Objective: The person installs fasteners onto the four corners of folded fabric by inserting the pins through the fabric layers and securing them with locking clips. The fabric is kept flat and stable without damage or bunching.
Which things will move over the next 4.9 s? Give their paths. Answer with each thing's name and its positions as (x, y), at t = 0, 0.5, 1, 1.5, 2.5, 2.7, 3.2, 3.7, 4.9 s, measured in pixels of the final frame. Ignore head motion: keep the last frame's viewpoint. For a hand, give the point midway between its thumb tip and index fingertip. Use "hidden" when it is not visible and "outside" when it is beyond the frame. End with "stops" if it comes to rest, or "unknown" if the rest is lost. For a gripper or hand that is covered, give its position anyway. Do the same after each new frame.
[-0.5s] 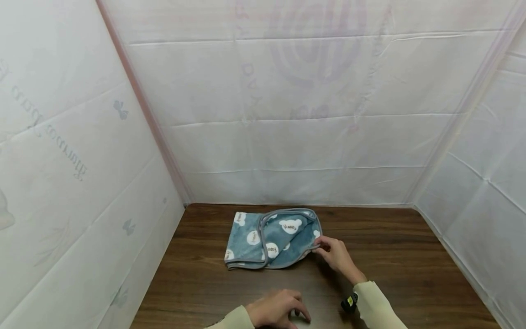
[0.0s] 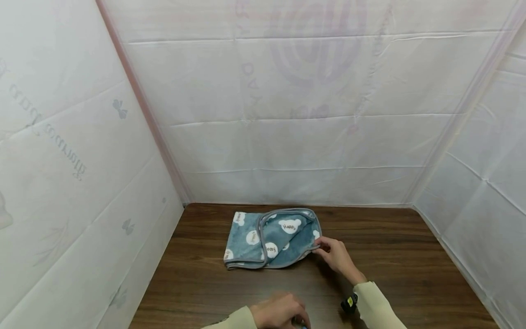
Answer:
small blue fastener clip: (304, 327) (301, 305) (293, 251) (291, 246) (294, 242) stops
left hand: outside (296, 308) (289, 254) (288, 249) (290, 243) stops
right hand: (307, 251) (308, 251) (304, 249) (301, 249) (296, 246) stops

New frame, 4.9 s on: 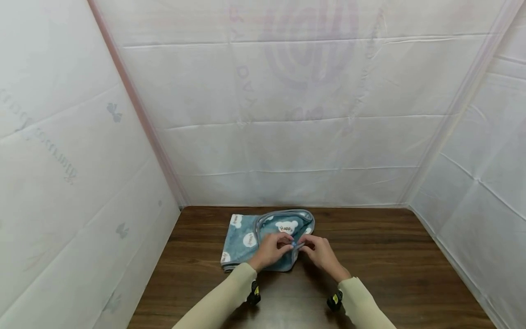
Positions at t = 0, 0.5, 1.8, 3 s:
small blue fastener clip: (294, 245) hidden (312, 261) hidden
left hand: (287, 244) (273, 241) (254, 224) (300, 257)
right hand: (292, 247) (311, 262) (330, 250) (331, 253)

